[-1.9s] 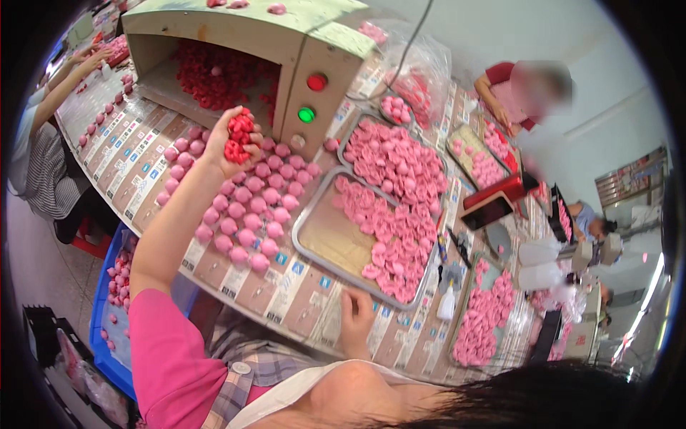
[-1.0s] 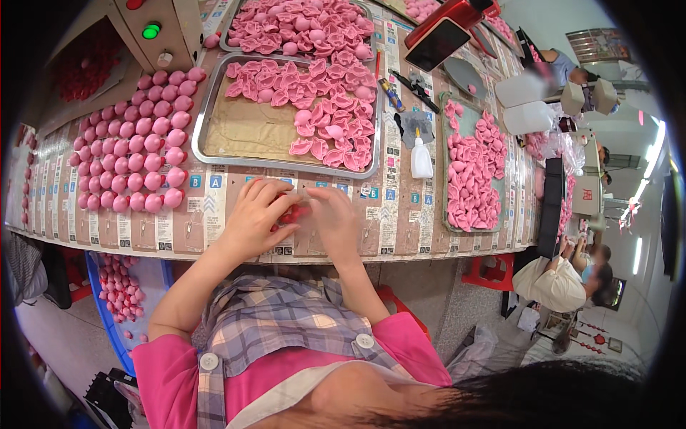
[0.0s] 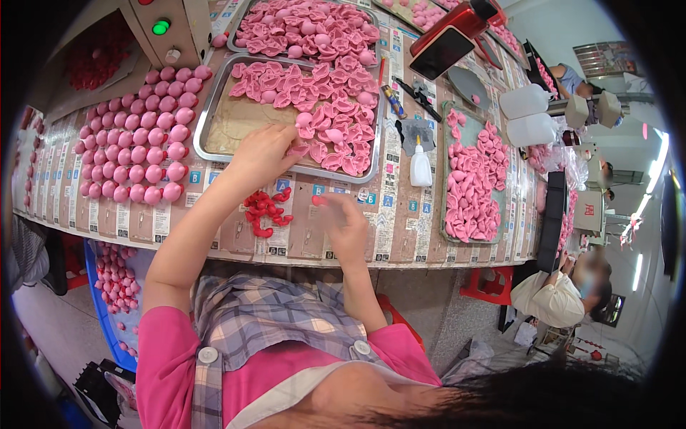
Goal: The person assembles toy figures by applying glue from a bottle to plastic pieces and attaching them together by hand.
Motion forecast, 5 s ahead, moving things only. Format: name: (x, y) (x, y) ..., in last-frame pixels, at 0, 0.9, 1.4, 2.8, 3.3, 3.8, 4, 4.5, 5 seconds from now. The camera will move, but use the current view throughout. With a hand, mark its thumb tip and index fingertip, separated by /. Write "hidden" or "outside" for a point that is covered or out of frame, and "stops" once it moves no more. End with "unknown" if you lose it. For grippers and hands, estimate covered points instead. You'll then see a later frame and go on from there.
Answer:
small red plastic piece: (317, 201) (279, 211) (284, 207) (273, 195) (286, 201) (293, 208) stops
pink plastic half shell: (299, 147) (267, 187) (278, 197) (267, 184) (284, 189) (296, 196) stops
white glue bottle: (420, 167) (420, 167) (420, 167) (420, 167) (427, 168) (376, 198) (353, 210) (338, 211) (336, 213)
left hand: (298, 155)/(291, 140) (267, 191)/(269, 176) (272, 199)/(277, 187) (266, 204)/(271, 167) (282, 203)/(289, 170) (289, 209)/(300, 182) stops
right hand: (324, 206)/(327, 198) (286, 214)/(286, 201) (291, 213)/(293, 190) (366, 181)/(372, 173) (418, 169)/(430, 174) (373, 211)/(399, 183) (344, 228)/(378, 192) (317, 223)/(352, 191) (313, 222)/(349, 192)

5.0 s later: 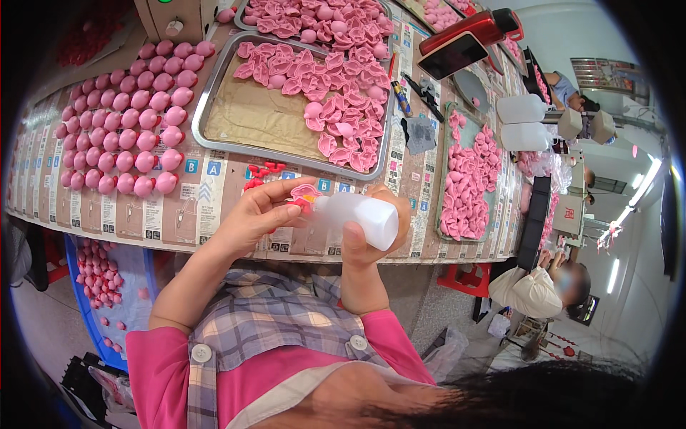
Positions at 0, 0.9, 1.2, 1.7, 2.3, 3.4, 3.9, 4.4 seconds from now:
small red plastic piece: (301, 206) (299, 205) (296, 203) (290, 198) (283, 192) (263, 175) (280, 191) (300, 213)
pink plastic half shell: (304, 194) (303, 192) (298, 190) (291, 185) (282, 180) (261, 161) (279, 176) (306, 200)
white glue bottle: (360, 218) (365, 211) (375, 216) (372, 217) (439, 174) (429, 168) stops
pink plastic dome cap: hidden hidden hidden hidden hidden (431, 180) (357, 204) (345, 206)
right hand: (335, 226)/(370, 195) (344, 217)/(382, 193) (349, 219)/(386, 196) (351, 221)/(385, 199) (433, 174)/(441, 174) (436, 183)/(434, 182) (367, 215)/(374, 204) (342, 218)/(355, 195)

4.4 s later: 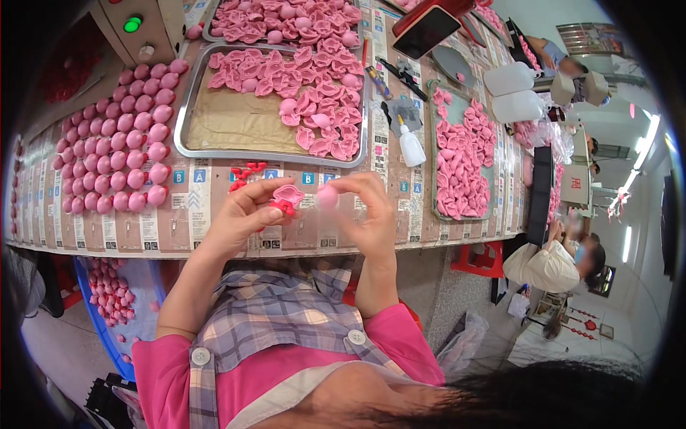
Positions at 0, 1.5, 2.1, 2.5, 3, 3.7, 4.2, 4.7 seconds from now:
small red plastic piece: (283, 208) hidden hidden hidden hidden (266, 201) stops
pink plastic dome cap: (327, 196) (271, 210) (269, 209) (269, 210) (266, 209) (276, 209) stops
left hand: (280, 210)/(287, 178) (259, 210)/(281, 167) (250, 200)/(288, 172) (249, 199)/(287, 173) (247, 200)/(288, 176) (281, 217)/(275, 161) stops
right hand: (325, 208)/(335, 184) (264, 231)/(271, 193) (261, 229)/(268, 192) (261, 229)/(269, 194) (262, 228)/(267, 194) (280, 221)/(280, 197) (280, 223)/(277, 206) unknown

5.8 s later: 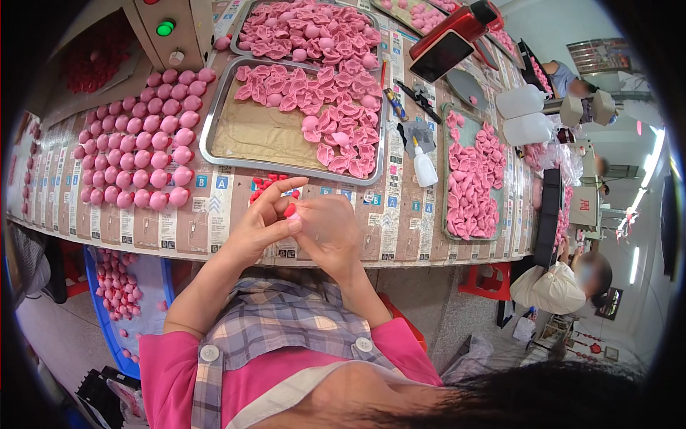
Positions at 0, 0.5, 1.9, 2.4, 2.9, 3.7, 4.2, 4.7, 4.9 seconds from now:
small red plastic piece: (290, 210) (309, 206) (162, 155) hidden hidden hidden hidden hidden hidden
pink plastic half shell: hidden (300, 215) (154, 155) hidden hidden hidden hidden hidden hidden
pink plastic dome cap: (296, 218) (304, 211) (155, 149) hidden hidden hidden hidden hidden hidden
small red plastic piece: hidden hidden hidden hidden hidden hidden (344, 188) (306, 199) (308, 199)
pink plastic half shell: hidden hidden hidden hidden hidden hidden (323, 152) (293, 199) (295, 203)
left hand: (302, 223)/(302, 181) (304, 228)/(304, 192) (158, 174)/(152, 163) (85, 167)/(78, 150) (132, 129)/(134, 107) (295, 102)/(294, 92) (319, 163)/(325, 148) (297, 202)/(299, 186) (297, 211)/(297, 193)
right hand: (297, 232)/(301, 213) (313, 223)/(321, 193) (390, 305)/(371, 289) (373, 407)/(361, 399) (369, 405)/(362, 397) (301, 205)/(297, 193) (344, 193)/(353, 185) (312, 209)/(317, 201) (310, 209)/(316, 199)

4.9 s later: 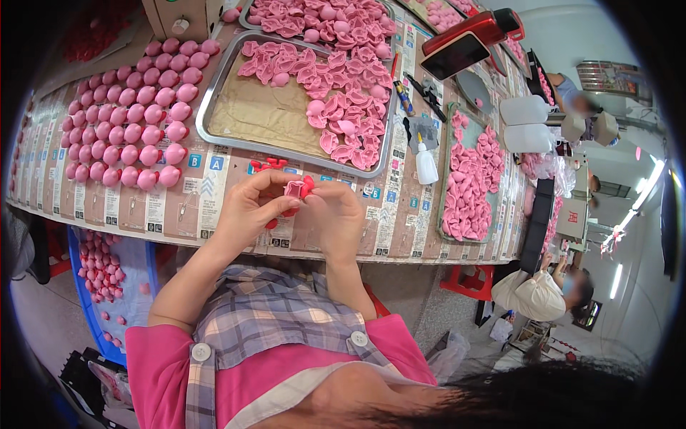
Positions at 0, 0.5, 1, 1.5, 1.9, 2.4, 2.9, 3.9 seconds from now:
white glue bottle: (426, 165) (426, 165) (424, 162) (424, 181) (386, 211) (358, 219) (353, 218) (381, 209)
small red plastic piece: (308, 187) (321, 194) (282, 188) (294, 198) stops
pink plastic half shell: (294, 190) (313, 189) (283, 174) (300, 185) (302, 192) stops
left hand: (295, 199)/(297, 180) (307, 213)/(314, 179) (291, 199)/(293, 158) (300, 209)/(302, 174) (301, 215)/(304, 177) (304, 216)/(308, 181) unknown
right hand: (310, 198)/(316, 188) (315, 197)/(323, 181) (422, 163)/(437, 163) (415, 179)/(428, 175) (368, 228)/(406, 192) (333, 229)/(369, 197) (324, 225)/(363, 196) (368, 216)/(395, 189)

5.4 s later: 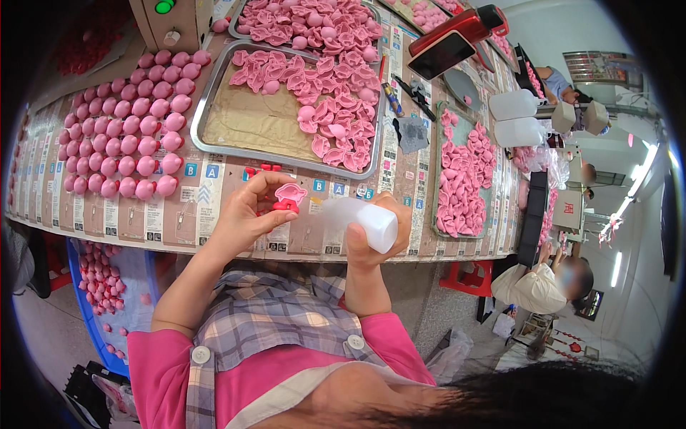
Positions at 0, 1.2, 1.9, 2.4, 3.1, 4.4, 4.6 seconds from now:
white glue bottle: (361, 222) (417, 160) stops
small red plastic piece: (285, 206) (269, 191) (265, 191) (284, 209) (284, 213) hidden hidden
pink plastic half shell: (290, 193) (272, 176) (269, 178) (291, 199) (291, 206) hidden hidden
pink plastic dome cap: hidden (451, 128) (362, 206) (338, 207) (298, 207) (278, 204) (277, 208)
left hand: (294, 215)/(292, 181) (274, 198)/(275, 166) (272, 199)/(272, 165) (288, 222)/(293, 184) (295, 227)/(296, 195) (263, 200)/(294, 169) (264, 204)/(293, 172)
right hand: (341, 227)/(375, 203) (454, 132)/(463, 129) (367, 208)/(374, 196) (337, 218)/(348, 196) (301, 222)/(309, 196) (267, 224)/(284, 190) (270, 225)/(282, 193)

